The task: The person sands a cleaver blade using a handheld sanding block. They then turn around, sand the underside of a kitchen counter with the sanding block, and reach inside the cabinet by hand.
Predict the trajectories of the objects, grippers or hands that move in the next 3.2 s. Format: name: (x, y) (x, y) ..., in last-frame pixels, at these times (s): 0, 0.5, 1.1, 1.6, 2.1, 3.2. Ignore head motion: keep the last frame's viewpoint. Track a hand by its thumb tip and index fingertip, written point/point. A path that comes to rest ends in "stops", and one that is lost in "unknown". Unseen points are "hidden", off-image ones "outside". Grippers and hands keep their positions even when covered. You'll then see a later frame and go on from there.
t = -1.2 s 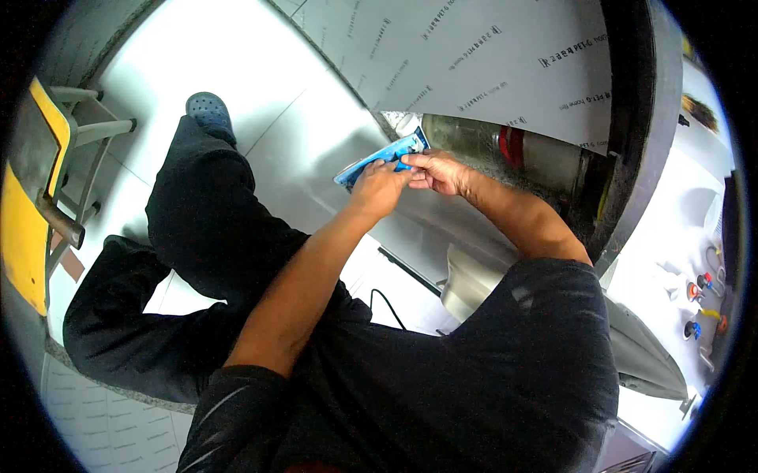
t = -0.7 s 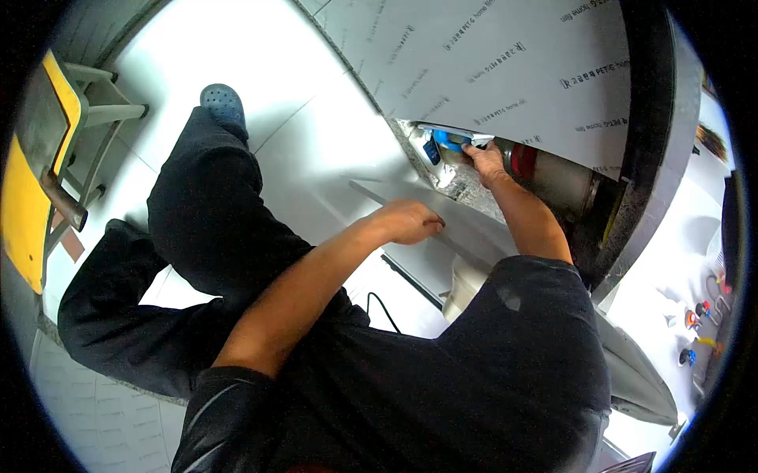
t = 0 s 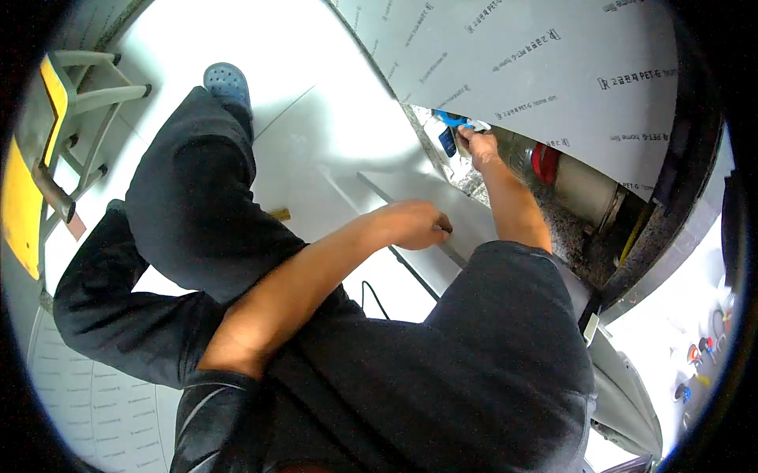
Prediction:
white plastic bag with dark blue label: (445, 144) (445, 144) (445, 144) (445, 144) (464, 121) (510, 151)
left hand: (443, 236)/(442, 231) (442, 238)/(442, 233) (441, 237)/(443, 231) (442, 235)/(444, 229) (431, 245)/(433, 237) (425, 259)/(438, 237)
right hand: (461, 128)/(467, 127) (459, 126)/(464, 121) (481, 117)/(507, 135) (469, 131)/(462, 138) (452, 141)/(443, 143) (463, 153)/(456, 161)

